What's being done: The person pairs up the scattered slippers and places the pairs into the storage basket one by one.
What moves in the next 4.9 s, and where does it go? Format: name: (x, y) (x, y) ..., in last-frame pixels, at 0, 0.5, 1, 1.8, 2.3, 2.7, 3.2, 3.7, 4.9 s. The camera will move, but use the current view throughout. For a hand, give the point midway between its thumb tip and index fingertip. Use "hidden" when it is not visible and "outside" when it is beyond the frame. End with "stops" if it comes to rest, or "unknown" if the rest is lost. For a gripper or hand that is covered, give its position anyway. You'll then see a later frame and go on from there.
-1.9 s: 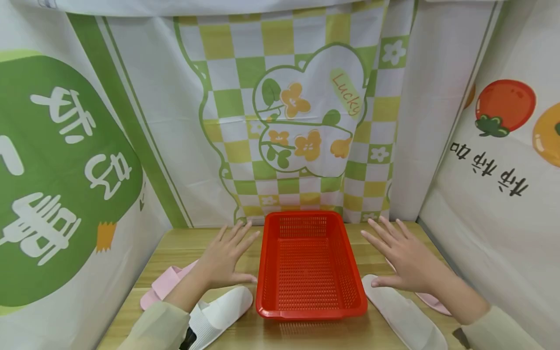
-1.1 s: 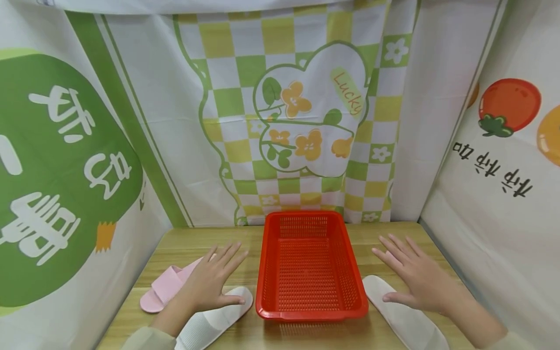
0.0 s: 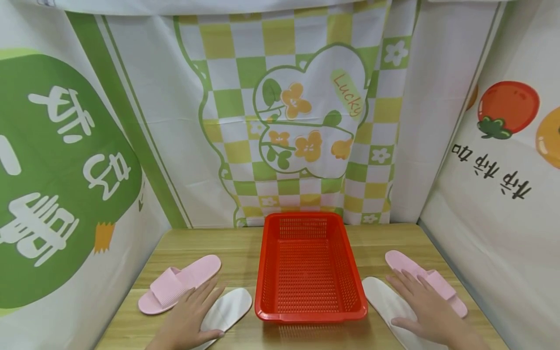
left hand: (218, 306) (215, 314) (214, 316) (207, 316) (203, 317) (200, 319) (199, 321) (199, 319) (198, 316)
right hand: (380, 296) (380, 303) (382, 309) (383, 315) (387, 315) (388, 318) (390, 319) (391, 317) (396, 312)

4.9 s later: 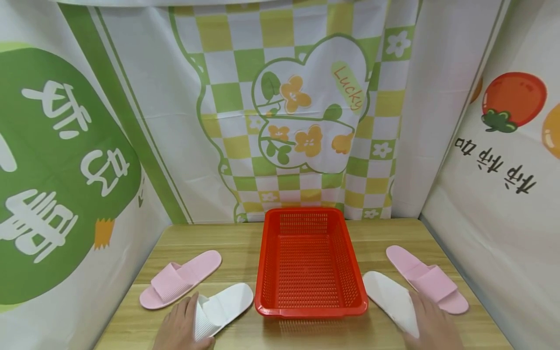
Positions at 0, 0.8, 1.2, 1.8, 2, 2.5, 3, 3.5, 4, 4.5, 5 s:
white slipper: (213, 313) (210, 308) (210, 305) (207, 295) (208, 293) (207, 285) (211, 276) (221, 270) (234, 266) (243, 265) (255, 264)
white slipper: (402, 307) (402, 295) (405, 291) (405, 279) (404, 275) (401, 266) (397, 257) (391, 250) (385, 248) (379, 248) (370, 250)
left hand: (198, 312) (196, 306) (197, 304) (193, 294) (193, 292) (192, 287) (194, 279) (204, 270) (216, 266) (227, 264) (238, 262)
right hand: (396, 308) (398, 299) (401, 297) (404, 288) (404, 284) (402, 273) (398, 264) (394, 257) (389, 255) (385, 256) (375, 257)

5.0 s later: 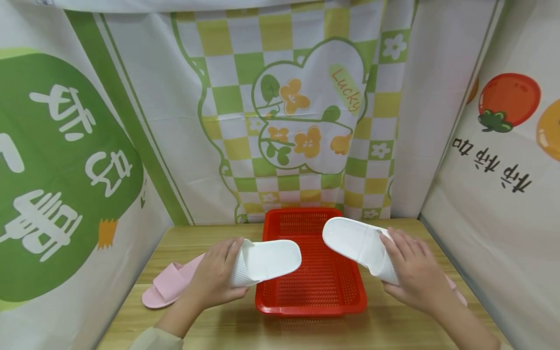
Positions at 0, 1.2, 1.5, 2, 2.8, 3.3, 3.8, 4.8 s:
white slipper: (255, 262) (274, 266) (278, 267) (281, 268) (285, 272) (286, 273) (289, 275) (292, 276)
white slipper: (368, 248) (345, 260) (340, 263) (334, 268) (327, 272) (322, 273) (319, 273) (316, 275)
left hand: (238, 260) (257, 260) (262, 261) (270, 261) (279, 265) (283, 265) (285, 265) (289, 266)
right hand: (373, 255) (349, 265) (345, 269) (340, 272) (331, 277) (324, 275) (320, 275) (313, 275)

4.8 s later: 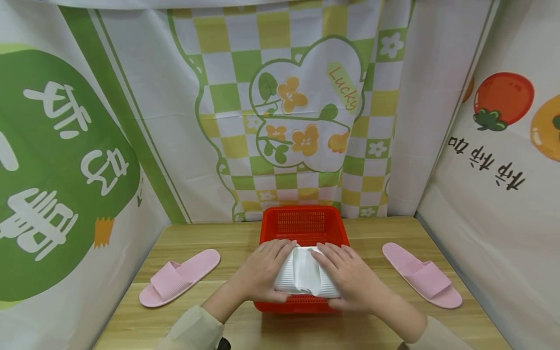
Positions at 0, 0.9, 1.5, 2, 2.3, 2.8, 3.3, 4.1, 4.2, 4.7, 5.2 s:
right hand: (311, 273) (306, 273) (303, 272) (302, 272) (301, 273) (300, 275) (301, 275) (305, 283) stops

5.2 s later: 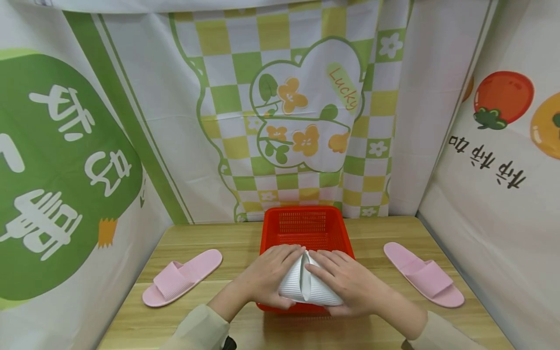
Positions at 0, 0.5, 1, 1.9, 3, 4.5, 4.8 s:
white slipper: (295, 278) (295, 277) (296, 274) (300, 265) (306, 247) (305, 231) (306, 227)
white slipper: (313, 282) (314, 281) (315, 279) (319, 274) (321, 258) (317, 247) (317, 244)
left hand: (293, 271) (294, 270) (294, 267) (289, 263) (270, 265) (261, 279) (261, 279)
right hand: (306, 282) (307, 281) (308, 279) (311, 274) (317, 260) (312, 247) (311, 243)

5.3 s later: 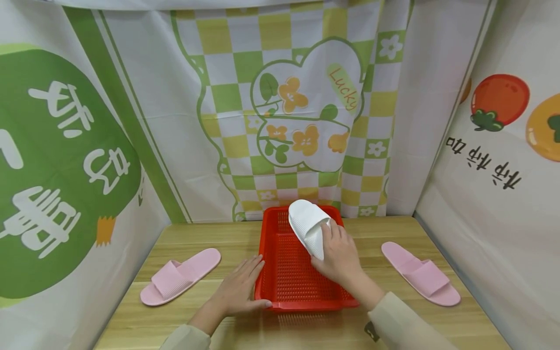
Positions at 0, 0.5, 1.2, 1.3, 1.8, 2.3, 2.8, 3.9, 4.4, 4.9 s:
white slipper: (307, 223) (308, 223) (310, 226) (310, 226) (312, 229) (314, 232) (316, 234) (316, 242) stops
white slipper: (315, 239) (314, 239) (313, 241) (312, 242) (313, 243) (315, 246) (316, 248) (319, 255) stops
right hand: (310, 239) (308, 239) (306, 242) (305, 242) (304, 244) (304, 246) (305, 246) (304, 253) stops

